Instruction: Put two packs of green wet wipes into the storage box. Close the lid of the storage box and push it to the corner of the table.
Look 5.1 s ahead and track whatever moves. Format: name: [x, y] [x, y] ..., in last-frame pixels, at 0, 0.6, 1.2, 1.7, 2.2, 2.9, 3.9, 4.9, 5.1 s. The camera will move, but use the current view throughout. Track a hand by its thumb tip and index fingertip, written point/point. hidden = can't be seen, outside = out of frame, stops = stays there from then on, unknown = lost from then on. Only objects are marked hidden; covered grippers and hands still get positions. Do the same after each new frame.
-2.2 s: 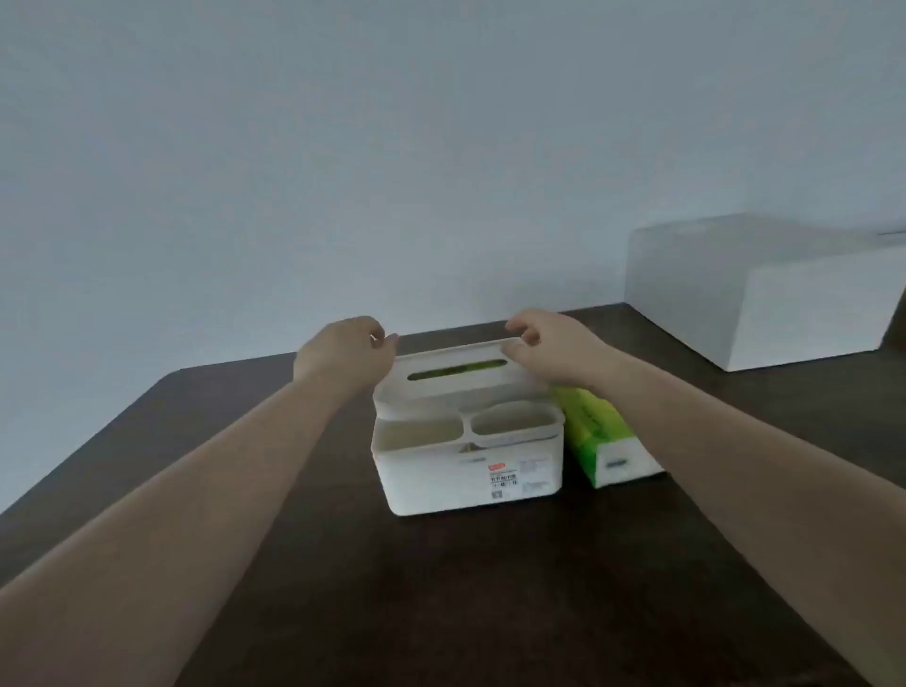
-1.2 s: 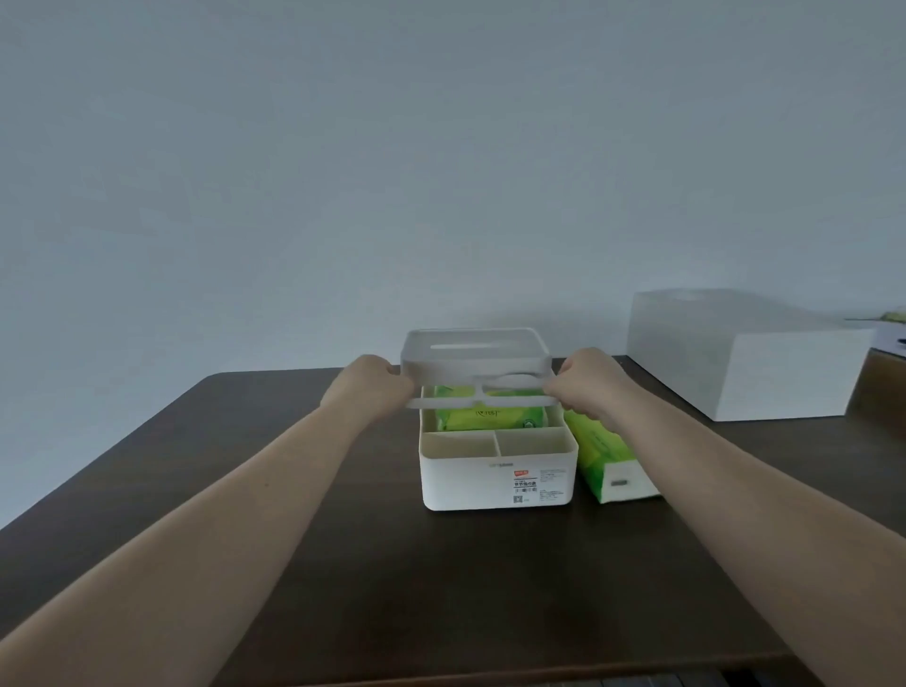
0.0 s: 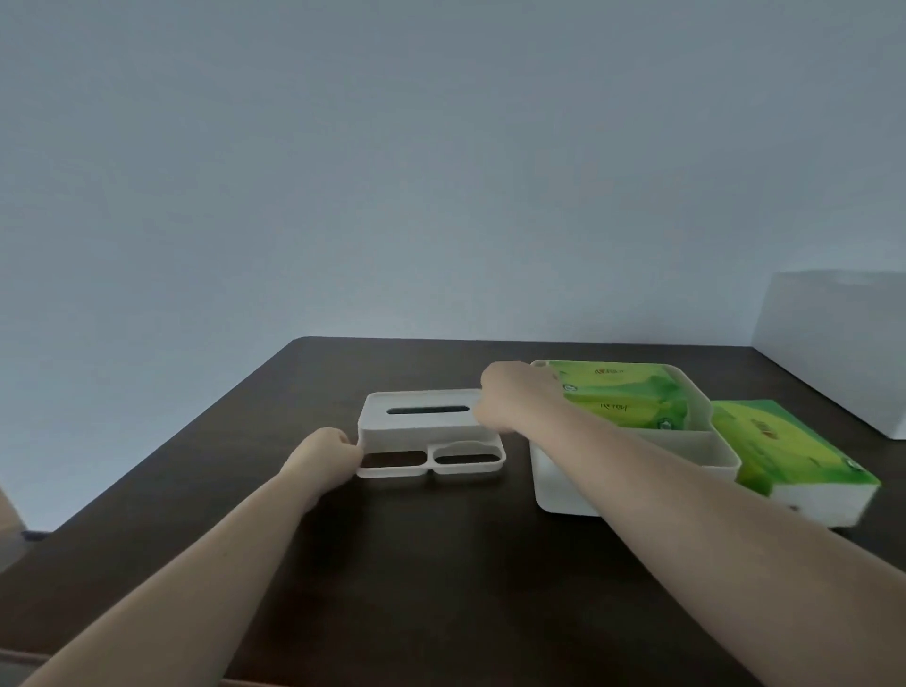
white slotted box lid: [428, 429] [467, 436] [467, 436] [467, 436] [467, 436] [467, 436] [435, 433] [563, 352] [610, 371]
green wet wipes pack: [616, 394] [616, 394] [616, 392] [588, 322] [535, 348] [529, 358] stops
green wet wipes pack: [790, 458] [790, 458] [784, 464] [775, 344] [650, 374] [644, 390] stops
left hand: [353, 449]/[348, 470] [462, 390]/[458, 396] [565, 385]/[531, 402] [525, 296]/[526, 317] [496, 344]/[498, 350] [465, 367]/[473, 367] [354, 459]/[363, 459] [487, 376]/[480, 367] [540, 388]/[528, 382]
right hand: [501, 400]/[500, 412] [660, 370]/[646, 378] [722, 467]/[765, 407] [748, 374]/[767, 306] [659, 407]/[607, 347] [617, 362]/[604, 352] [485, 442]/[482, 429] [629, 317]/[639, 327] [689, 343]/[700, 370]

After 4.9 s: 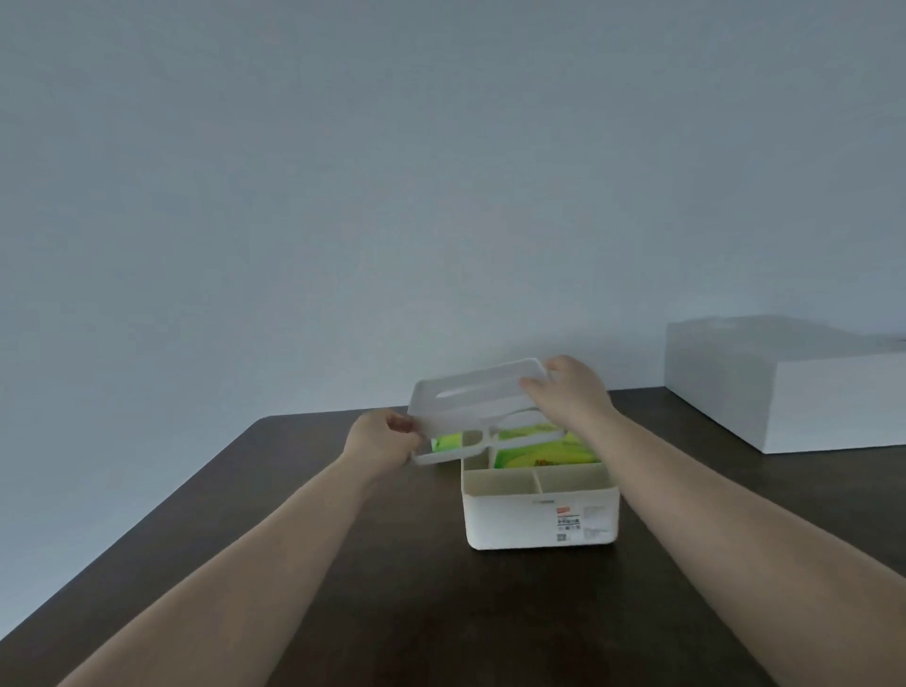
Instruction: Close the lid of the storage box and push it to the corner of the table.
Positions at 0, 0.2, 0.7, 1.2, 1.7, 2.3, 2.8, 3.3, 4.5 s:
white slotted box lid: [484, 409] [524, 421] [531, 443] [530, 446] [529, 451] [528, 453] [528, 454] [530, 447] [636, 384]
white storage box: [539, 499] [539, 499] [539, 499] [539, 499] [539, 499] [539, 499] [539, 499] [544, 506] [649, 416]
green wet wipes pack: [544, 449] [544, 449] [544, 449] [544, 449] [544, 449] [544, 449] [544, 449] [536, 433] [644, 368]
left hand: [418, 436]/[414, 429] [462, 442]/[455, 438] [476, 419]/[461, 458] [464, 426]/[452, 439] [468, 431]/[462, 406] [472, 429]/[472, 438] [481, 429]/[472, 411] [486, 485]/[475, 500] [584, 405]/[591, 414]
right hand: [522, 377]/[534, 383] [573, 393]/[583, 413] [595, 422]/[594, 427] [592, 429]/[593, 430] [591, 425]/[583, 419] [575, 424]/[580, 411] [567, 419]/[574, 404] [602, 483]/[600, 485] [699, 400]/[699, 409]

